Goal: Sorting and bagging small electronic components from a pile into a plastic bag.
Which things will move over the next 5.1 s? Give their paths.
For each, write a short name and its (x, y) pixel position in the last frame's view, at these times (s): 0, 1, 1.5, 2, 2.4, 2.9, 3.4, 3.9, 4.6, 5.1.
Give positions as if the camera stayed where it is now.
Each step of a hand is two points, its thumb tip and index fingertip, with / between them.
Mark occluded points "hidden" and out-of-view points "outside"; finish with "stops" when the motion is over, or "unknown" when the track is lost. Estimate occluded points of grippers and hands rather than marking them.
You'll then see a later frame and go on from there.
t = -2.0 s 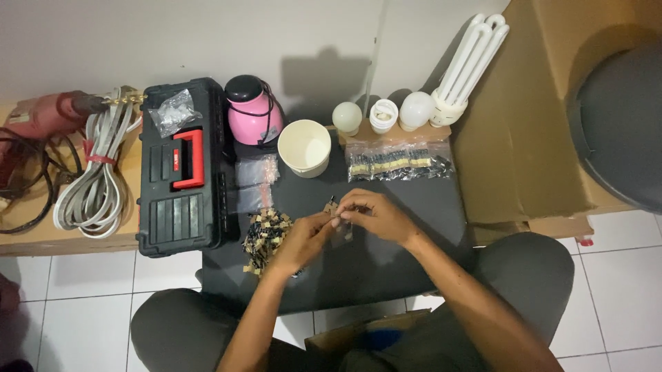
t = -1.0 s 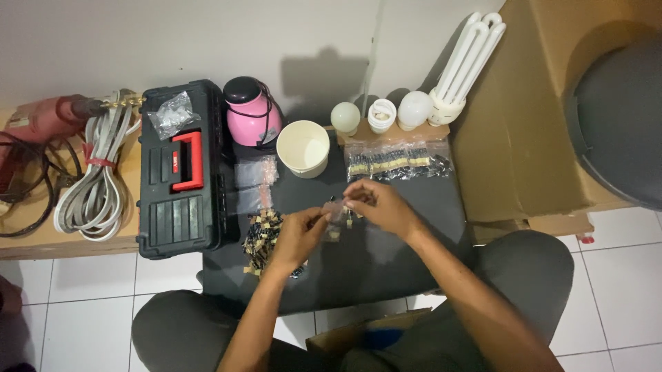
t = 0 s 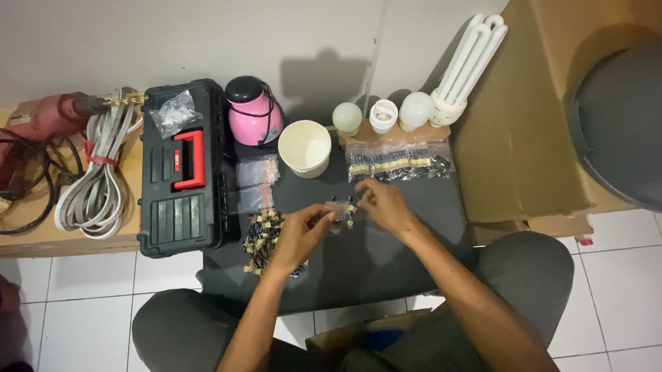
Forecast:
small clear zip bag: (337, 215) (342, 222) (340, 225) (337, 227) (334, 231) (333, 221) stops
black capacitor with tan tape: (353, 208) (346, 214) (344, 219) hidden hidden hidden hidden hidden hidden hidden
black capacitor with tan tape: (350, 222) (350, 222) (350, 222) (350, 222) (350, 222) (350, 222) hidden hidden (349, 207) (342, 213)
right hand: (361, 204)/(356, 191) (347, 204)/(347, 203) (344, 214)/(341, 208) (341, 214)/(338, 209) (337, 227)/(334, 220) (351, 211)/(347, 206) (356, 220)/(354, 221) (360, 222)/(357, 222) (348, 197)/(347, 198) (343, 210)/(338, 205)

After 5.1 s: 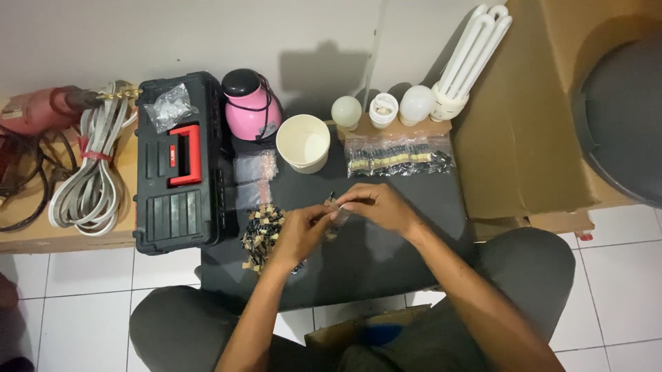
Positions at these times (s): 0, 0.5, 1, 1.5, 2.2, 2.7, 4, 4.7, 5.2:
left hand: (337, 212)/(341, 215) (336, 214)/(342, 216) (338, 216)/(342, 217) (337, 210)/(342, 209) (335, 231)/(338, 200) (337, 230)/(334, 229) (339, 231)/(335, 233) (337, 219)/(338, 215) (339, 223)/(333, 216)
right hand: (342, 206)/(337, 201) (343, 212)/(338, 208) (339, 211)/(333, 207) (336, 225)/(331, 212) (340, 220)/(336, 212) (338, 216)/(336, 211) (338, 216)/(331, 212) (341, 213)/(338, 196) (338, 219)/(335, 192)

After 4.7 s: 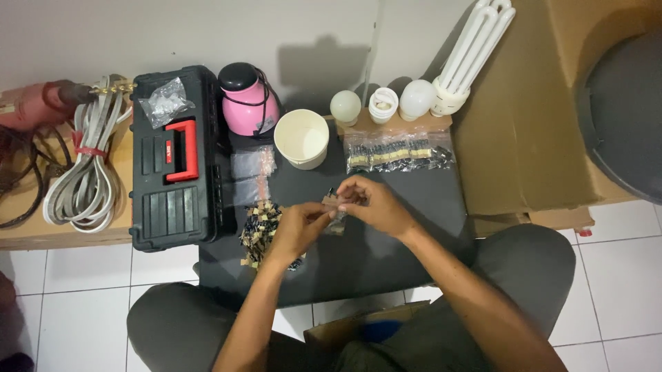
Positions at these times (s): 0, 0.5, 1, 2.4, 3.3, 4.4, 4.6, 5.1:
small clear zip bag: (334, 212) (333, 204) (333, 201) (333, 201) (333, 201) (328, 199) (332, 200) (338, 212)
black capacitor with tan tape: hidden hidden hidden hidden hidden (344, 204) (345, 202) (349, 192)
left hand: (336, 215)/(337, 212) (338, 219)/(332, 213) (335, 216)/(332, 209) (335, 211)/(334, 210) (337, 211)/(334, 207) (327, 198)/(327, 194) (328, 201)/(331, 197) (337, 211)/(338, 206)
right hand: (340, 209)/(337, 192) (337, 215)/(334, 188) (340, 213)/(335, 193) (341, 205)/(338, 193) (332, 218)/(328, 202) (349, 204)/(342, 199) (352, 198)/(345, 191) (351, 190)/(348, 175)

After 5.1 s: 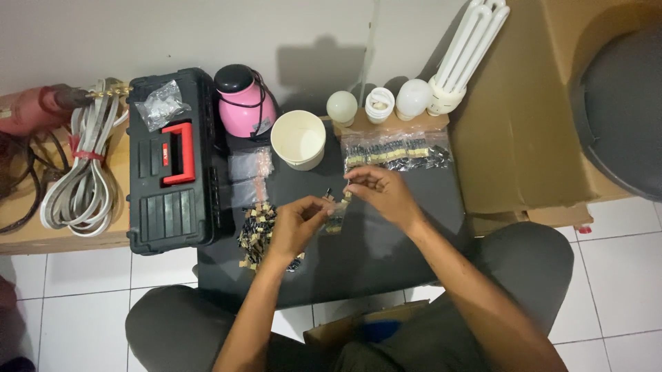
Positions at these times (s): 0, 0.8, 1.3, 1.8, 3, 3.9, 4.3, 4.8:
small clear zip bag: (335, 213) (335, 215) (335, 218) (333, 214) (335, 198) (332, 203) (332, 199) (332, 204)
black capacitor with tan tape: (346, 192) (337, 206) hidden hidden hidden hidden hidden hidden
left hand: (335, 211)/(335, 206) (341, 211)/(339, 208) (337, 216)/(338, 208) (336, 212)/(337, 204) (334, 219)/(333, 216) (340, 217)/(333, 212) (345, 220)/(337, 207) (343, 224)/(334, 215)
right hand: (348, 191)/(345, 176) (340, 205)/(336, 198) (339, 208)/(338, 199) (337, 215)/(332, 204) (342, 205)/(339, 181) (338, 215)/(330, 186) (339, 211)/(334, 179) (339, 213)/(334, 186)

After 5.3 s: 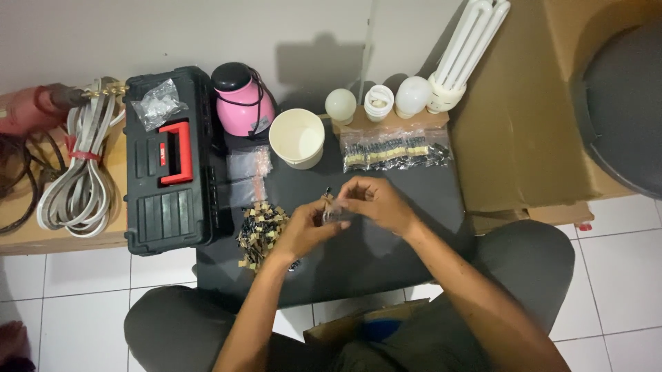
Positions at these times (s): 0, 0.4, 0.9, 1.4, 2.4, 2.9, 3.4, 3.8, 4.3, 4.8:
small clear zip bag: (336, 210) (340, 201) (337, 197) (333, 205) (337, 194) (337, 197) (335, 196) (332, 198) (334, 193) (337, 193)
left hand: (346, 229)/(334, 225) (346, 226)/(338, 212) (345, 219)/(341, 202) (347, 221)/(336, 216) (338, 209)/(332, 203) (339, 214)/(334, 213) (343, 216)/(335, 211) (342, 216)/(333, 215) (336, 208)/(332, 204) (329, 202)/(334, 197)
right hand: (338, 204)/(337, 200) (346, 188)/(345, 182) (346, 190)/(346, 181) (341, 200)/(337, 186) (336, 209)/(336, 195) (337, 212)/(331, 200) (338, 204)/(332, 191) (335, 211)/(329, 199) (338, 205)/(337, 189) (341, 199)/(341, 186)

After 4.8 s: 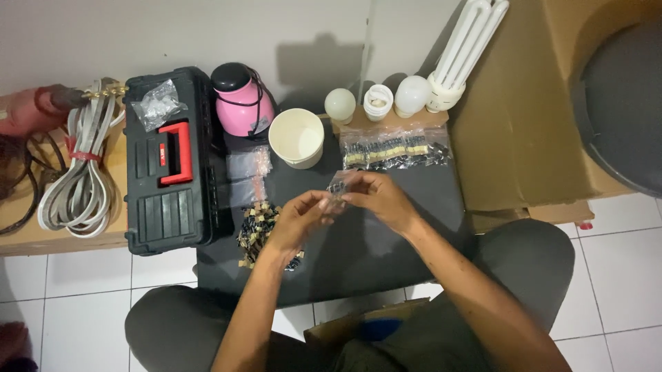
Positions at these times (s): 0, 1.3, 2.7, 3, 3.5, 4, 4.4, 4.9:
small clear zip bag: (337, 192) (330, 200) (323, 197) (326, 202) (325, 203) (331, 211) stops
black capacitor with tan tape: hidden hidden (342, 200) (343, 200) (337, 185) (336, 202) stops
left hand: (329, 201)/(335, 197) (327, 198)/(327, 194) (322, 197)/(320, 184) (325, 195)/(327, 193) (332, 203)/(325, 195) (342, 210)/(337, 200) stops
right hand: (341, 198)/(341, 186) (335, 202)/(333, 197) (349, 198)/(343, 192) (349, 197)/(348, 197) (352, 183)/(349, 177) (342, 202)/(338, 198) stops

